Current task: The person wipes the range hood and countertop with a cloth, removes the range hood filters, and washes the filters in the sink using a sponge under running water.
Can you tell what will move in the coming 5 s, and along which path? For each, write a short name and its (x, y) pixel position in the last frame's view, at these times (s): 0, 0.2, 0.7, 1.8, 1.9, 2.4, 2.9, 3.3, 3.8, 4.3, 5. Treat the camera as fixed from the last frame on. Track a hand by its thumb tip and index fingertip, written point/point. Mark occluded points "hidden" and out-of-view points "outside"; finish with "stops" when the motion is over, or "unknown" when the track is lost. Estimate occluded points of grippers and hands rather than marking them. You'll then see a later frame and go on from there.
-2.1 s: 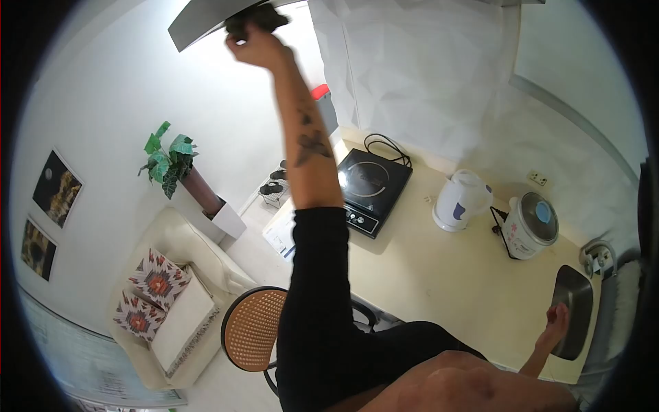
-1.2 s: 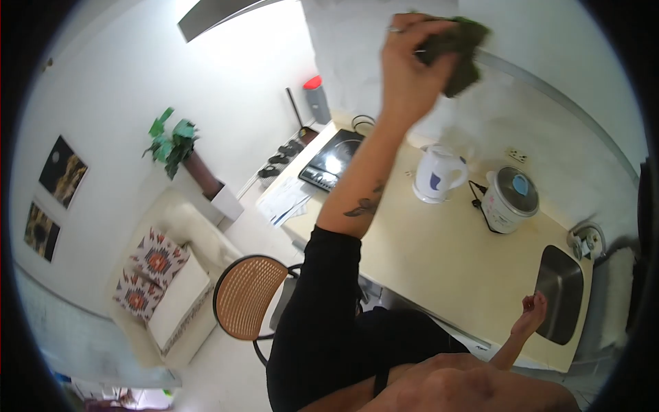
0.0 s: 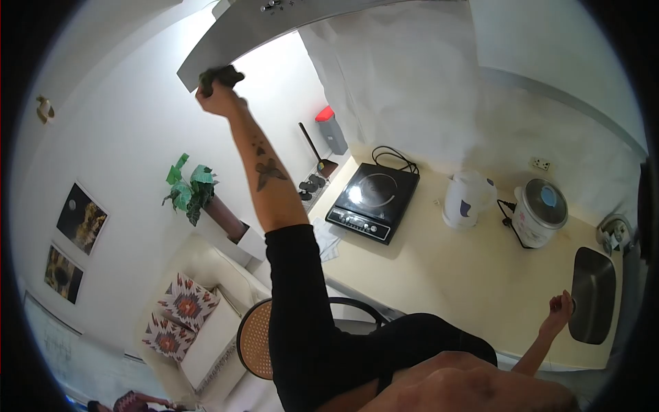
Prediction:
green cleaning cloth: (220, 78) (268, 53) (548, 159) (453, 7) (446, 10) (219, 208) (202, 225) (273, 115) (300, 35) (273, 46) (144, 160)
left hand: (219, 72)/(210, 74) (262, 52)/(244, 57) (541, 160)/(561, 144) (449, 7)/(450, 1) (443, 9)/outside (208, 204)/(210, 180) (194, 237)/(195, 217) (268, 117)/(272, 110) (295, 37)/(294, 35) (265, 50)/(269, 45) (149, 153)/(152, 143)
right hand: (566, 295)/(564, 292) (576, 294)/(574, 289) (591, 303)/(590, 298) (567, 338)/(567, 335) (569, 334)/(569, 331) (565, 308)/(564, 302) (517, 263)/(515, 257) (462, 241)/(462, 237) (482, 302)/(485, 299) (485, 318)/(490, 312) (499, 331)/(504, 324)

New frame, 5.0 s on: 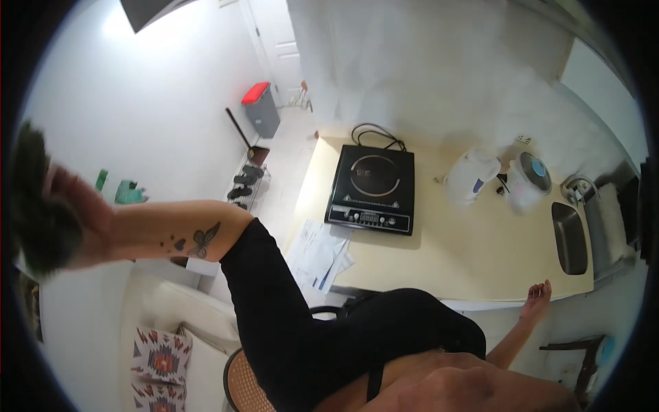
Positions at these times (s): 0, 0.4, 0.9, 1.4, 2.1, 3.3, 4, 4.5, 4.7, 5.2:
green cleaning cloth: (41, 206) (229, 155) (290, 51) outside outside (501, 34) (548, 189) (555, 264) (568, 254) (575, 252)
left hand: (49, 182)/(52, 154) (219, 160)/(219, 146) (284, 49)/(282, 41) outside outside (500, 26)/(504, 26) (546, 185)/(549, 169) (557, 256)/(557, 254) (568, 249)/(569, 243) (576, 249)/(574, 245)
right hand: (547, 285)/(546, 279) (518, 245)/(516, 240) (512, 251)/(510, 247) (542, 312)/(541, 309) (543, 307)/(542, 305) (531, 351)/(530, 347) (567, 357)/(568, 354) (579, 318)/(577, 315) (588, 297)/(586, 295) (593, 246)/(591, 243)

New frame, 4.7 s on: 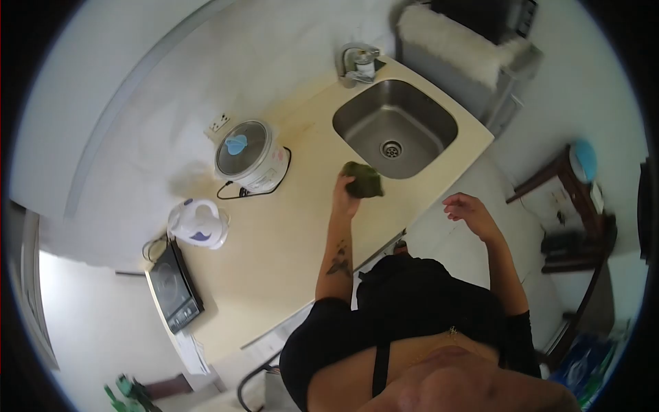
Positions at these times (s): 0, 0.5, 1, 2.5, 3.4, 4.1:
green cleaning cloth: (364, 180) (402, 142) (400, 120) (377, 64) (377, 94) (377, 97)
clear soap pump bottle: (364, 66) (364, 66) (364, 66) (362, 56) (366, 49) (366, 49)
left hand: (353, 178)/(355, 164) (398, 139)/(394, 136) (387, 104)/(387, 107) (362, 56)/(366, 57) (361, 87)/(365, 83) (359, 98)/(362, 96)
right hand: (452, 208)/(446, 205) (427, 108)/(422, 105) (369, 35)/(366, 38) (354, 47)/(351, 48) (371, 80)/(369, 85) (381, 81)/(377, 86)

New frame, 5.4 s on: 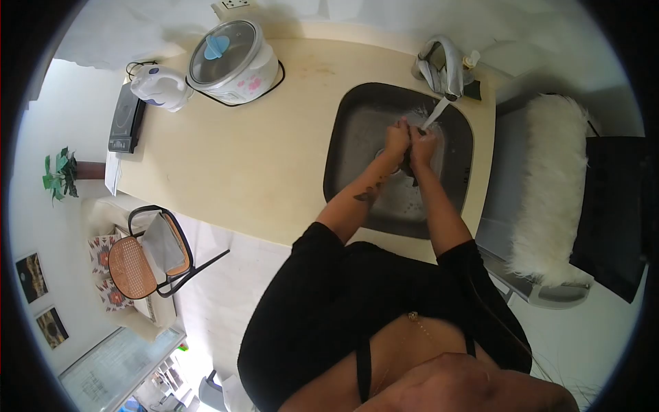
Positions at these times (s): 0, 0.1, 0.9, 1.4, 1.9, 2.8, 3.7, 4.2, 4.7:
green cleaning cloth: (410, 154) (410, 156) (413, 148) (419, 165) (404, 156) (404, 161) (414, 119) (411, 147) (422, 155)
clear soap pump bottle: (466, 70) (466, 70) (466, 70) (466, 70) (466, 70) (466, 70) (469, 74) (493, 96) (438, 165)
left hand: (407, 120)/(412, 129) (406, 123)/(410, 131) (389, 145)/(389, 141) (413, 143)/(417, 145) (417, 152)/(416, 140) (407, 139)/(409, 143) (423, 118)/(421, 118) (411, 126)/(417, 125) (422, 162)/(426, 153)
right hand: (415, 123)/(417, 129) (416, 129)/(421, 134) (437, 143)/(441, 126) (421, 129)/(422, 132) (422, 132)/(420, 134) (409, 136)/(410, 141) (456, 61)/(468, 57) (509, 84)/(523, 87) (439, 162)/(448, 156)

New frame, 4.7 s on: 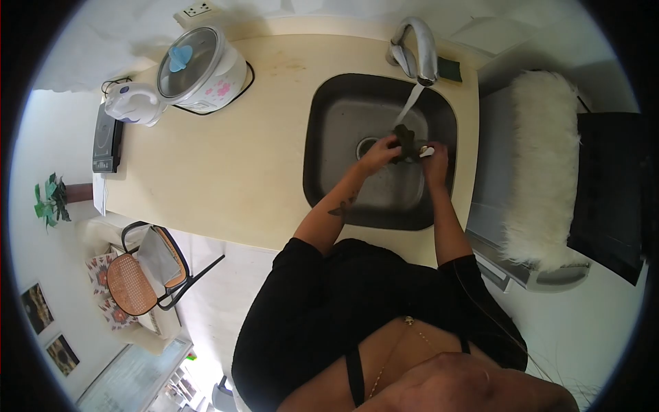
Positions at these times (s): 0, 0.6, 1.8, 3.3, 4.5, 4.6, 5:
green cleaning cloth: (404, 144) (402, 155) (393, 147) (369, 114) (372, 151) (371, 152) (372, 159)
left hand: (404, 152)/(407, 142) (393, 145)/(410, 141) (387, 121)/(387, 129) (361, 88)/(364, 88) (366, 154)/(367, 143) (365, 155)/(364, 149) (374, 172)/(369, 175)
right hand: (422, 150)/(432, 142) (425, 137)/(423, 136) (388, 113)/(390, 116) (382, 127)/(381, 120) (372, 163)/(373, 155) (373, 159)/(375, 155) (373, 162)/(371, 149)

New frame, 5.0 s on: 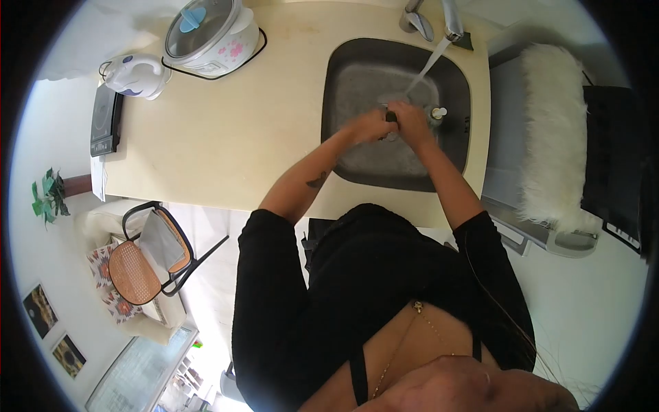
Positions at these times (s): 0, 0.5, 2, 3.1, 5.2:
green cleaning cloth: (391, 117) (351, 94) (297, 95) stops
left hand: (395, 130)/(389, 133) (352, 103)/(336, 94) (298, 313)/(302, 312) (64, 259)/(63, 250) unknown
right hand: (392, 121)/(389, 108) (440, 38)/(443, 35) (248, 205)/(239, 177) (24, 225)/(23, 218) unknown

